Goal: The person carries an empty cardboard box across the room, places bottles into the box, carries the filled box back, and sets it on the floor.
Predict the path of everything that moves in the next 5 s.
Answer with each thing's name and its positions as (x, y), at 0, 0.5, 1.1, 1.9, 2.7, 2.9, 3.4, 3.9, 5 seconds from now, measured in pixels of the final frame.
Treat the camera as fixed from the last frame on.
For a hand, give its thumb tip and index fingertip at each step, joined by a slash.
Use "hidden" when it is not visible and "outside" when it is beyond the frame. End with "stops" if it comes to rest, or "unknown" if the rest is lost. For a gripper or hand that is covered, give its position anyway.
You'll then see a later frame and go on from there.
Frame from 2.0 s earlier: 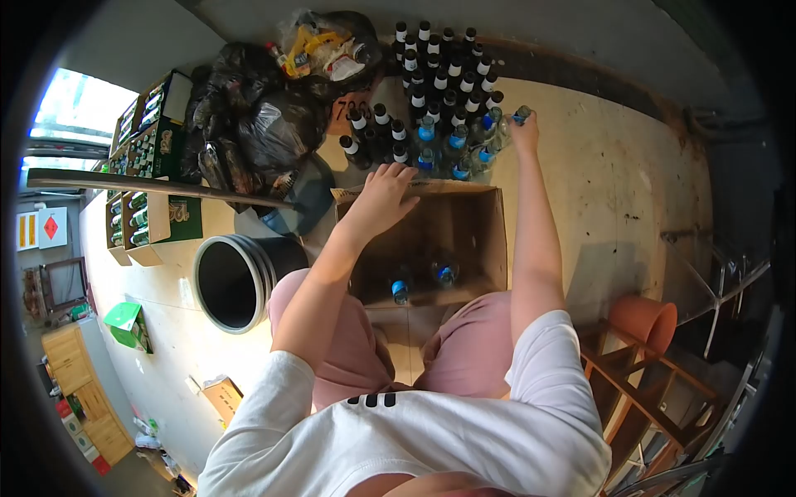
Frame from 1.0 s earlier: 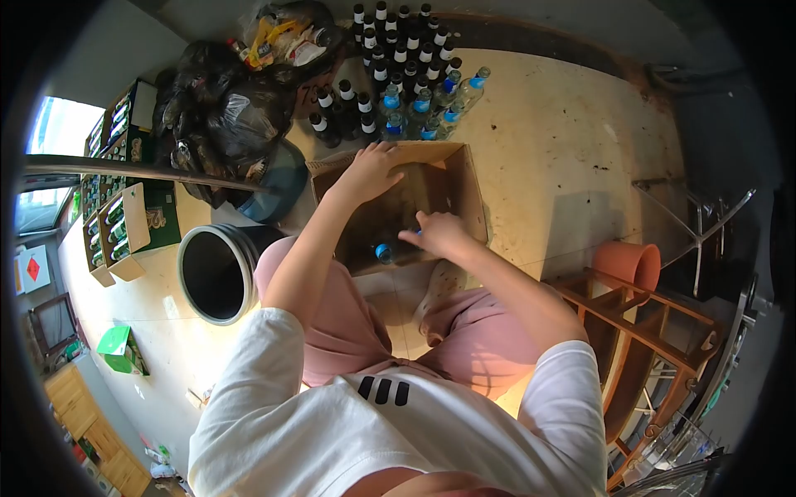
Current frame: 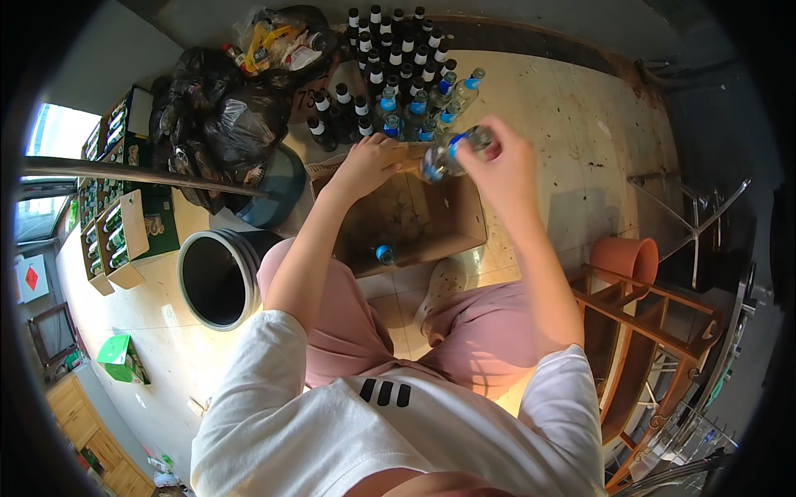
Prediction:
open cardboard box: (398, 209) (398, 209) (398, 209) (398, 209) (398, 209) (398, 209) (419, 232) stops
clear bottle with blue label: (448, 157) (493, 110) (473, 113) (465, 113) stops
clear bottle with blue label: (384, 253) (384, 253) (384, 253) (384, 253) (381, 245) (392, 219) (469, 148) (462, 136) (464, 140)
left hand: (397, 166)/(395, 143) (411, 163)/(412, 142) (410, 161)/(411, 141) (395, 160)/(394, 141) (365, 164)/(359, 145) (367, 167)/(369, 149) (386, 183)/(399, 174) (383, 185)/(395, 171) (380, 181)/(390, 173)
right hand: (464, 144)/(476, 131) (490, 95)/(504, 92) (473, 108)/(482, 99) (476, 104)/(484, 96) (382, 255)/(375, 244) (388, 217)/(391, 205) (477, 115)/(490, 113) (463, 113)/(476, 116) (472, 168)/(492, 163)

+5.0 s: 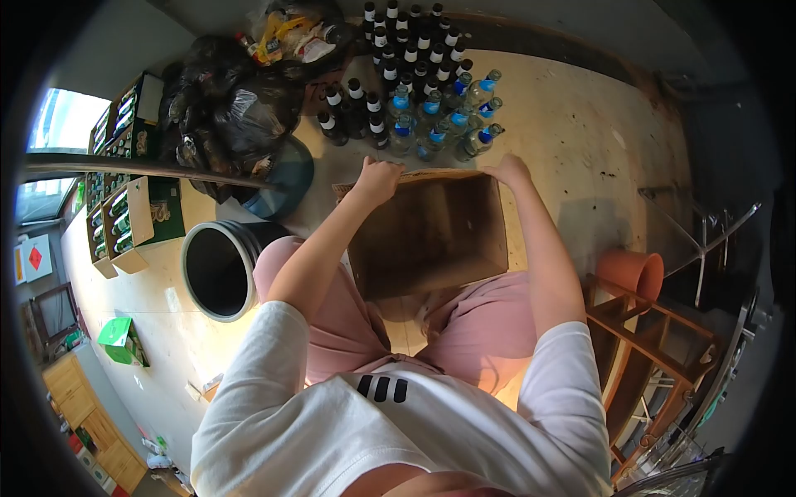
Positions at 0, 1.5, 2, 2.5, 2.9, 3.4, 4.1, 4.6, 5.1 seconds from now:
open cardboard box: (425, 232) hidden hidden outside hidden outside outside outside outside

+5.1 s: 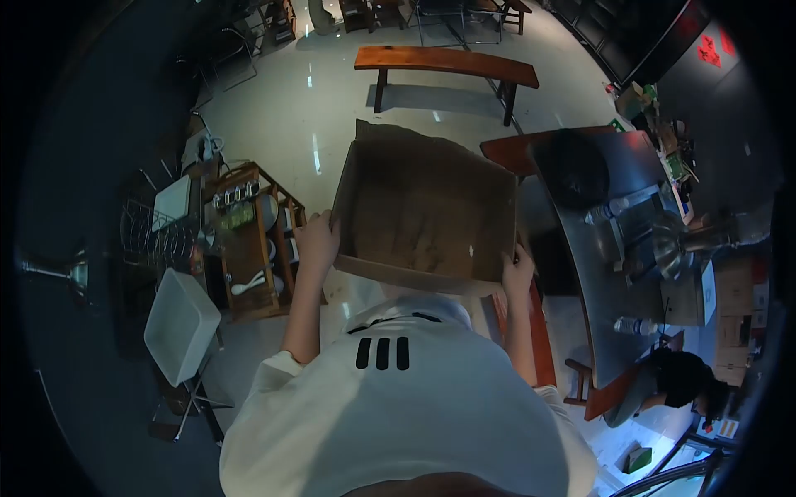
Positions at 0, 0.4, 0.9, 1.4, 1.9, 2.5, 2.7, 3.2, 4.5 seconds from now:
open cardboard box: (425, 211) (428, 79) (492, 32) (555, 31) (586, 25) (605, 20) (599, 11) outside outside
left hand: (335, 223)/(330, 219) (357, 84)/(353, 86) (444, 20)/(439, 18) (519, 14)/(517, 14) (557, 12)/(554, 12) (584, 8)/(582, 7) (580, 1)/(578, 1) outside outside
right hand: (505, 251)/(511, 241) (493, 110)/(497, 105) (528, 63)/(531, 63) (578, 55)/(581, 57) (609, 44)/(611, 46) (625, 39)/(626, 40) (619, 28)/(620, 28) outside outside

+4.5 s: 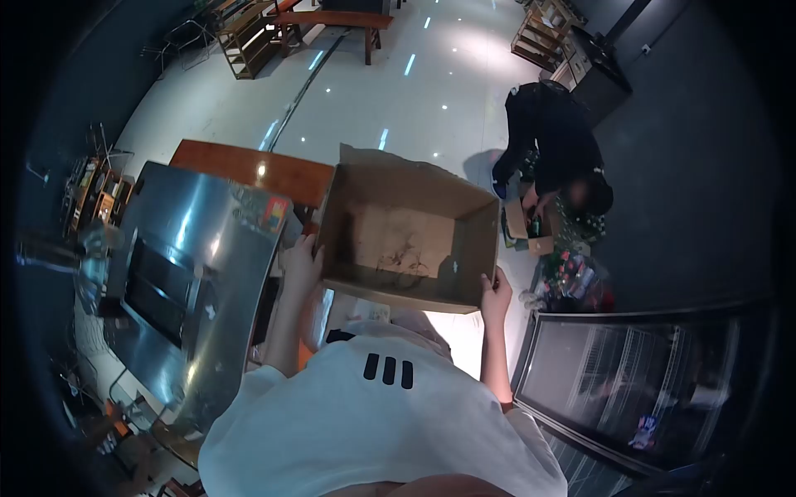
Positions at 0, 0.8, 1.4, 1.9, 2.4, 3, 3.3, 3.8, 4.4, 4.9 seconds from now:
open cardboard box: (408, 232) (406, 26) outside outside outside outside outside outside outside outside
left hand: (319, 249)/(314, 245) (361, 31)/(358, 33) outside outside outside outside outside outside outside outside
right hand: (484, 277)/(488, 267) (452, 37)/(453, 36) (467, 8)/(469, 8) outside outside outside outside outside outside outside

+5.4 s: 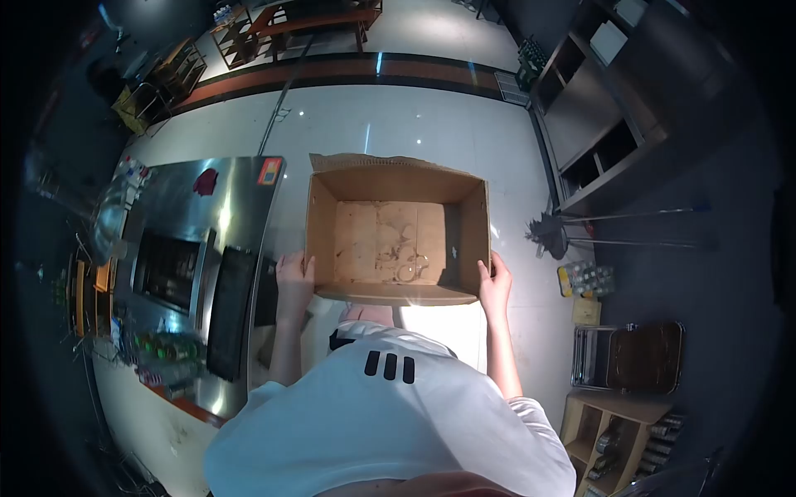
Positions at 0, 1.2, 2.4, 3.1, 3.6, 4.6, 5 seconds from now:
open cardboard box: (397, 232) (453, 4) outside outside (513, 20) (510, 44) (510, 44)
left hand: (312, 258)/(309, 259) (418, 1)/(415, 4) outside outside (500, 12)/(499, 12) (498, 38)/(498, 38) (505, 36)/(506, 35)
right hand: (482, 263)/(487, 250) (486, 22)/(489, 22) outside/(510, 0) (514, 4)/(516, 6) (516, 28)/(516, 29) (521, 51)/(525, 52) (525, 51)/(529, 52)

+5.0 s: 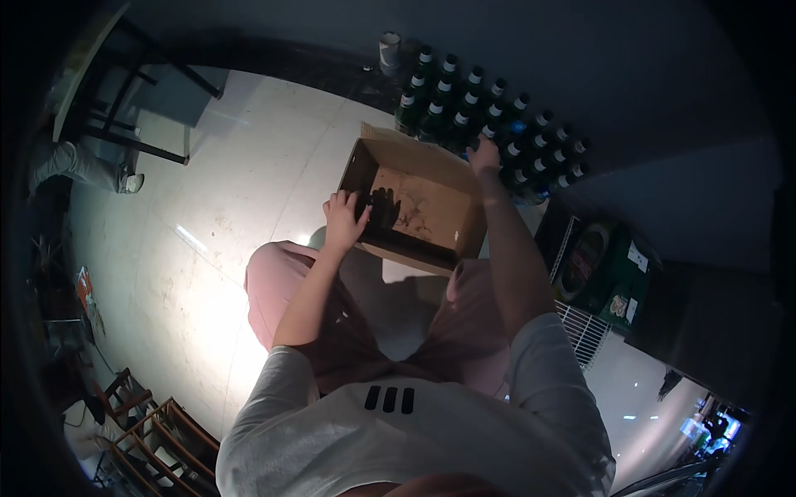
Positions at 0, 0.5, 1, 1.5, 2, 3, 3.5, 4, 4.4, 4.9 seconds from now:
clear bottle with blue label: (476, 145) (455, 128) (376, 181) (375, 161) stops
green bottle with white label: hidden hidden (485, 169) (485, 169) (498, 160) (449, 147) (404, 177) (397, 173) (407, 167) (407, 167)
left hand: (368, 207)/(358, 191) (385, 204)/(380, 192) (380, 190)/(374, 170) (382, 162)/(375, 151) (377, 162)/(368, 150) (379, 190)/(372, 179) (369, 196)/(363, 186) (382, 203)/(376, 190) (416, 201)/(414, 189) (455, 190)/(446, 176)
right hand: (468, 149)/(479, 135) (456, 123)/(468, 114) (373, 177)/(379, 170) (397, 181)/(398, 158) (487, 160)/(506, 145) (460, 128)/(475, 114) (399, 160)/(406, 152) (397, 160)/(402, 149) (450, 165)/(458, 152) (519, 174)/(530, 174)

